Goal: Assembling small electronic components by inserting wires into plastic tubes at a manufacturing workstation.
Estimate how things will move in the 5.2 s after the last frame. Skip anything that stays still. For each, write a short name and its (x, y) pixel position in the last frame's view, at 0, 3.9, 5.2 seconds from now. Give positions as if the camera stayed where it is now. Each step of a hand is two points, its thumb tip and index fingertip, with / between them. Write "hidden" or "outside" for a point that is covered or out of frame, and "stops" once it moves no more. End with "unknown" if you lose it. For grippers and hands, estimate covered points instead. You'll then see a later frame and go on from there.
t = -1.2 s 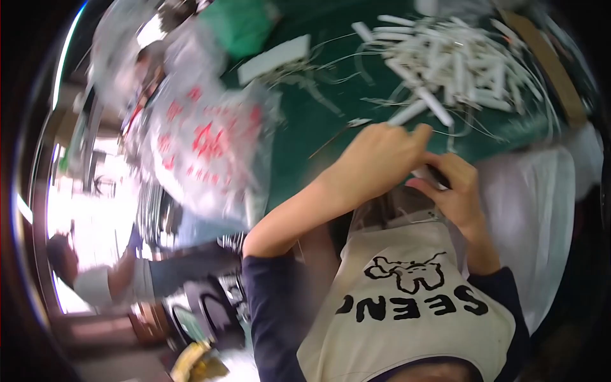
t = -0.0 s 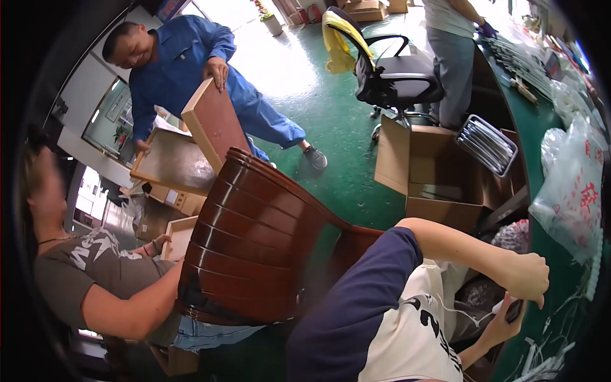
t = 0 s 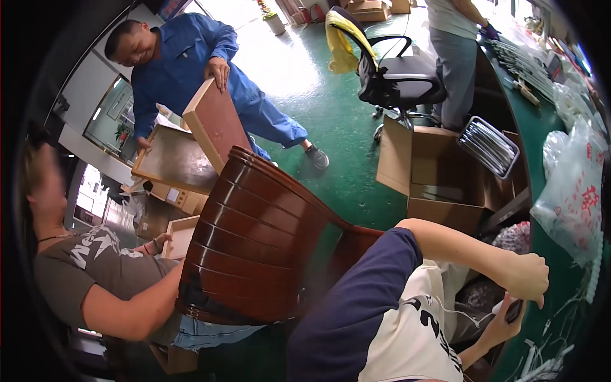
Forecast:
small black remote control: (514, 310) (518, 343) (506, 354)
white plastic tube with wire: (499, 307) (529, 325) (535, 319)
left hand: (522, 300)/(534, 302) (547, 317)/(540, 312) (546, 316)/(537, 319)
right hand: (511, 295)/(521, 293) (522, 317)/(530, 330) (515, 356)/(516, 345)

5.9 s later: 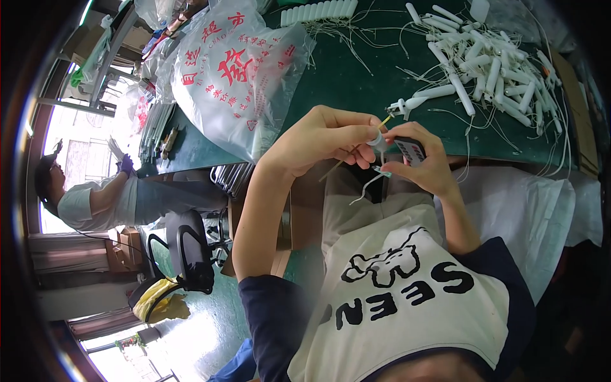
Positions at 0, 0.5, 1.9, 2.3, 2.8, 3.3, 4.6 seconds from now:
small black remote control: (411, 151) (439, 148) (438, 143) (443, 137) (475, 145) (475, 141) (501, 155)
white plastic tube with wire: (376, 140) (414, 135) (405, 131) (424, 111) (356, 8) (347, 6) (358, 8)
thin stick with white bulb tip: (372, 129) (380, 93) (363, 105) stops
left hand: (370, 128)/(379, 131) (379, 100)/(383, 100) (393, 105)/(395, 135) (423, 130)/(418, 115) (359, 4)/(354, 21) (353, 12)/(335, 11) (436, 101)/(426, 91)
right hand: (388, 162)/(388, 134) (416, 145)/(424, 132) (432, 132)/(436, 117) (421, 129)/(433, 124) (460, 133)/(463, 123) (459, 131)/(466, 119) (495, 139)/(497, 134)

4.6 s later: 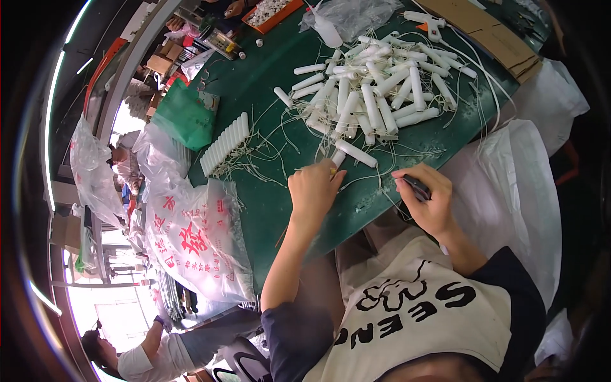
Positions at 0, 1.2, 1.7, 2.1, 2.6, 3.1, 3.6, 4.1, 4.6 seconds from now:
small black remote control: (416, 187) (384, 274) (364, 279) (362, 265) (373, 252) (374, 248) (373, 242) (376, 234) (382, 235)
white plastic tube with wire: (337, 159) (346, 305) (334, 300) (329, 283) (343, 265) (341, 262) (344, 253) (344, 247) (348, 247)
pair of yellow batteries: hidden (318, 319) (320, 320) (299, 298) (305, 286) (312, 274) hidden hidden hidden
left hand: (343, 172)/(331, 169) (348, 316)/(345, 295) (329, 314)/(304, 291) (285, 298)/(252, 270) (310, 272)/(299, 245) (291, 265)/(278, 240) (309, 250)/(307, 225) (295, 215)/(290, 214) (295, 215)/(290, 215)
right hand: (402, 178)/(399, 173) (377, 308)/(364, 284) (359, 300)/(346, 287) (352, 282)/(342, 271) (362, 265)/(352, 253) (362, 263)/(353, 251) (360, 256)/(352, 242) (362, 248)/(356, 238) (366, 249)/(361, 237)

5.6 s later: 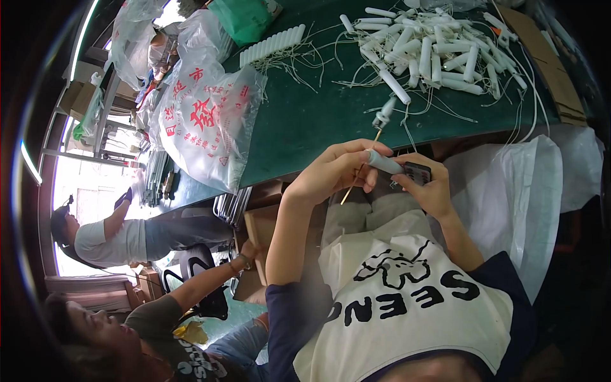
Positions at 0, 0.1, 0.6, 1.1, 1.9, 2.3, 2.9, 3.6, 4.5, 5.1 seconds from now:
small black remote control: (416, 174) (420, 172) (429, 175) (405, 189) (387, 166) (385, 167) (408, 166) (399, 163) (406, 130) (464, 115)
white plastic tube with wire: (385, 162) (388, 163) (369, 149) (343, 156) (321, 174) (362, 163) (381, 157) (378, 152) (383, 114) (298, 30)
thin stick with white bulb tip: (368, 153) (375, 156) (353, 144) (327, 151) (309, 162) (322, 146) (321, 121) stops
pair of yellow batteries: hidden hidden hidden hidden hidden hidden hidden (357, 159) (356, 117) hidden
left hand: (367, 151)/(382, 151) (372, 155)/(388, 158) (348, 144)/(367, 142) (325, 150)/(340, 149) (307, 171)/(322, 172) (319, 148)/(331, 149) (330, 115)/(328, 109) (361, 135)/(368, 162) (383, 124)/(381, 113) (304, 27)/(291, 33)
right hand: (393, 175)/(394, 159) (397, 175)/(396, 159) (431, 156)/(419, 149) (406, 174)/(390, 175) (368, 168)/(364, 151) (365, 174)/(367, 158) (386, 165)/(390, 151) (397, 158)/(388, 140) (384, 133)/(397, 105) (447, 106)/(451, 92)

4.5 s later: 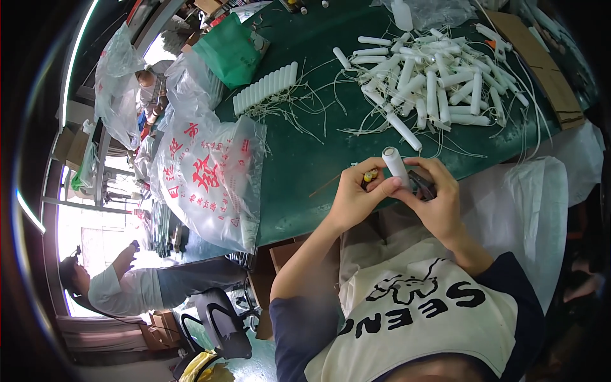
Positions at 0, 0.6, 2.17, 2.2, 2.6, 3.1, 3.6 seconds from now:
small black remote control: (421, 184) (476, 162) (408, 230) (407, 232) (397, 238) (392, 234) (384, 242)
white plastic tube with wire: (397, 169) (291, 68) hidden hidden hidden hidden hidden
left hand: (398, 181)/(394, 167) (297, 65)/(284, 72) (290, 278)/(280, 282) (292, 279)/(282, 282) (295, 278)/(285, 283) (300, 262)/(298, 264) (316, 278)/(310, 278)
right hand: (399, 188)/(411, 160) (459, 152)/(462, 137) (392, 217)/(388, 210) (390, 219)/(386, 211) (382, 224)/(380, 222) (375, 224)/(374, 220) (370, 235)/(365, 231)

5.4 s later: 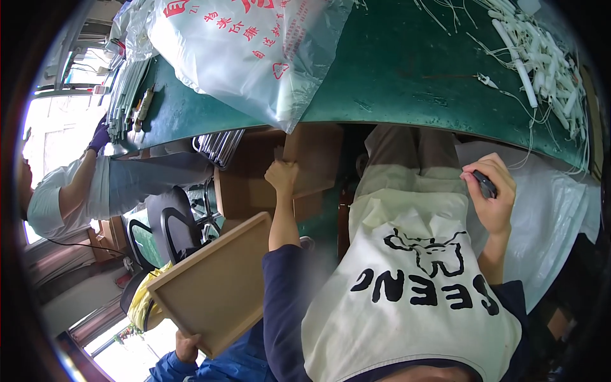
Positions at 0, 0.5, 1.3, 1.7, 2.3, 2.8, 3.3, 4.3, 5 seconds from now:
small black remote control: (485, 184) (486, 185) (424, 195) (433, 191) (436, 181) (435, 182) (443, 177) stops
shallow wooden tray: (311, 159) (311, 155) (321, 151) (321, 151) (324, 157) (329, 160) (331, 163) (326, 162) (316, 162)
left hand: (292, 161)/(283, 165) (296, 149)/(282, 154) (355, 189)/(352, 192) (338, 187)/(334, 196) (302, 164)/(286, 157) (313, 169)/(301, 167) (316, 175)/(304, 177) (310, 162)/(299, 164) (300, 165)/(285, 160)
right hand: (470, 172)/(471, 168) (471, 175)/(473, 169) (415, 194)/(415, 191) (425, 191)/(427, 186) (429, 179)/(430, 174) (428, 179)/(430, 173) (435, 174)/(439, 170) (439, 179)/(442, 174) (439, 179)/(441, 174)

